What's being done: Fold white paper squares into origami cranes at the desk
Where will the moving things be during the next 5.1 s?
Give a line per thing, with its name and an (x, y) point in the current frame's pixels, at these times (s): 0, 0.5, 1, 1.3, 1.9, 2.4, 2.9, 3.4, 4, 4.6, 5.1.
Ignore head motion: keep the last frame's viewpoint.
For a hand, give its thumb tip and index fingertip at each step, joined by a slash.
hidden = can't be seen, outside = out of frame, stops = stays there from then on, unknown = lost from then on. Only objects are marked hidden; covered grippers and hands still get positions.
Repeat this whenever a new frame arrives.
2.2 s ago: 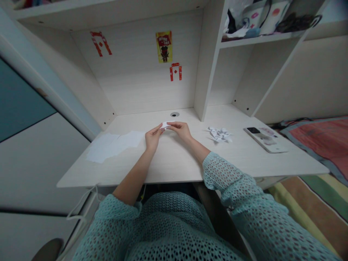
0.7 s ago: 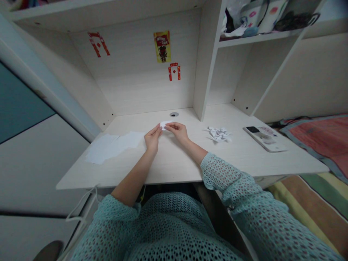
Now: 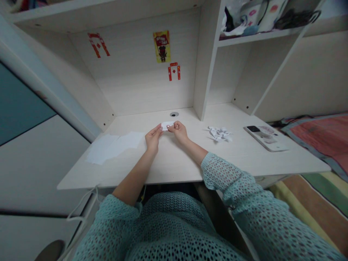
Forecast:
right hand: (167, 127)/(176, 128) (168, 126)/(176, 128) (171, 123)/(179, 125) (172, 124)/(178, 124) (168, 127)/(170, 125) (168, 127)/(170, 127) (168, 126)/(167, 126) (166, 131)/(165, 126) (167, 129)/(166, 128) stops

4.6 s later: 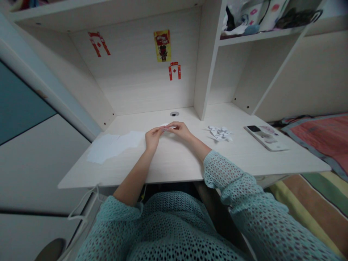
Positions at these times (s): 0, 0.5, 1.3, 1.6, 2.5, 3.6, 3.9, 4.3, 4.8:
left hand: (163, 128)/(164, 128) (163, 129)/(164, 126) (160, 128)/(161, 126) (161, 127)/(161, 125) (161, 127)/(161, 127) (163, 128)/(162, 127) (163, 128)/(161, 128) (163, 128)/(153, 131) (164, 129)/(153, 132)
right hand: (166, 130)/(166, 128) (166, 130)/(166, 130) (166, 130)/(167, 128) (168, 127)/(168, 127) (168, 128)/(167, 125) (168, 127)/(169, 125) (169, 127)/(173, 126) (169, 127)/(176, 127) (166, 130)/(168, 124)

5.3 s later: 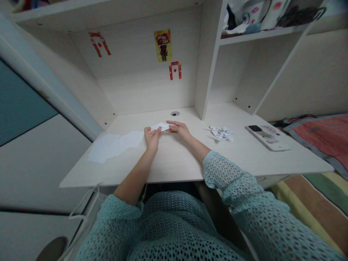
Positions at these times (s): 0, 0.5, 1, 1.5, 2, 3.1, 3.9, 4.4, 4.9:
left hand: (161, 127)/(151, 130) (157, 127)/(151, 129) (160, 129)/(157, 123) (163, 130)/(163, 126) (165, 130)/(165, 127) (163, 129)/(162, 126) (163, 128)/(162, 125) (163, 127)/(162, 125) (163, 127)/(159, 128)

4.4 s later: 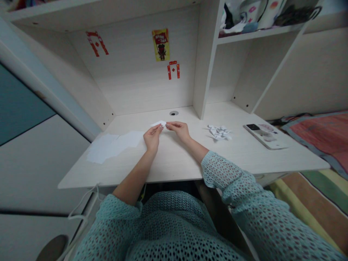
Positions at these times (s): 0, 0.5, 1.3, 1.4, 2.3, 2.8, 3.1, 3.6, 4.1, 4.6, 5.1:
left hand: (162, 127)/(161, 125) (162, 127)/(158, 128) (161, 128)/(153, 131) (162, 128)/(154, 131) (158, 128)/(154, 130) (164, 130)/(161, 128) (167, 131)/(165, 126) (163, 129)/(163, 127) (163, 128)/(162, 127) stops
right hand: (168, 125)/(167, 123) (168, 124)/(168, 122) (164, 130)/(164, 130) (164, 130)/(165, 132) (165, 130)/(163, 129) (166, 130)/(167, 125) (167, 126)/(166, 123) (166, 129)/(165, 126) stops

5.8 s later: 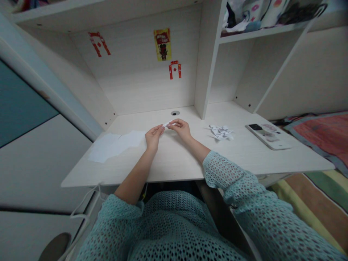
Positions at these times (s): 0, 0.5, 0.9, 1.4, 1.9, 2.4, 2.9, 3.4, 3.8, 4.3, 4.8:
left hand: (163, 127)/(162, 126) (162, 127)/(161, 125) (162, 127)/(160, 124) (161, 127)/(160, 125) (166, 129)/(165, 125) (165, 129)/(164, 126) (164, 128)/(163, 126) (165, 128)/(164, 126) (164, 128)/(163, 126) (164, 127)/(167, 131) (169, 131)/(170, 134)
right hand: (169, 126)/(170, 123) (169, 126)/(168, 123) (168, 127)/(168, 124) (169, 126)/(169, 125) (169, 128)/(169, 127) (169, 127)/(170, 126) (167, 128)/(172, 124) (169, 126)/(176, 124) (169, 125)/(173, 121) (168, 127)/(170, 132) (168, 127)/(174, 132)

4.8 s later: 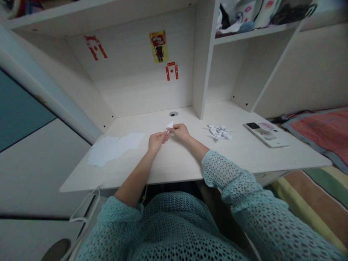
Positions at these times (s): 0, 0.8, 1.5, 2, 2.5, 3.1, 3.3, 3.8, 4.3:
partly folded white paper crane: (169, 127) (177, 121) (168, 134) (163, 134) (164, 128) stops
left hand: (168, 132)/(169, 135) (165, 131)/(166, 134) (167, 132)/(167, 132) (160, 129)/(160, 130) (164, 130)/(161, 127) (165, 131)/(163, 128) (165, 131)/(162, 129) (167, 132)/(165, 128) (167, 132)/(166, 129)
right hand: (167, 128)/(173, 133) (178, 120)/(181, 125) (167, 135)/(173, 138) (166, 131)/(167, 132) (167, 130)/(167, 130) stops

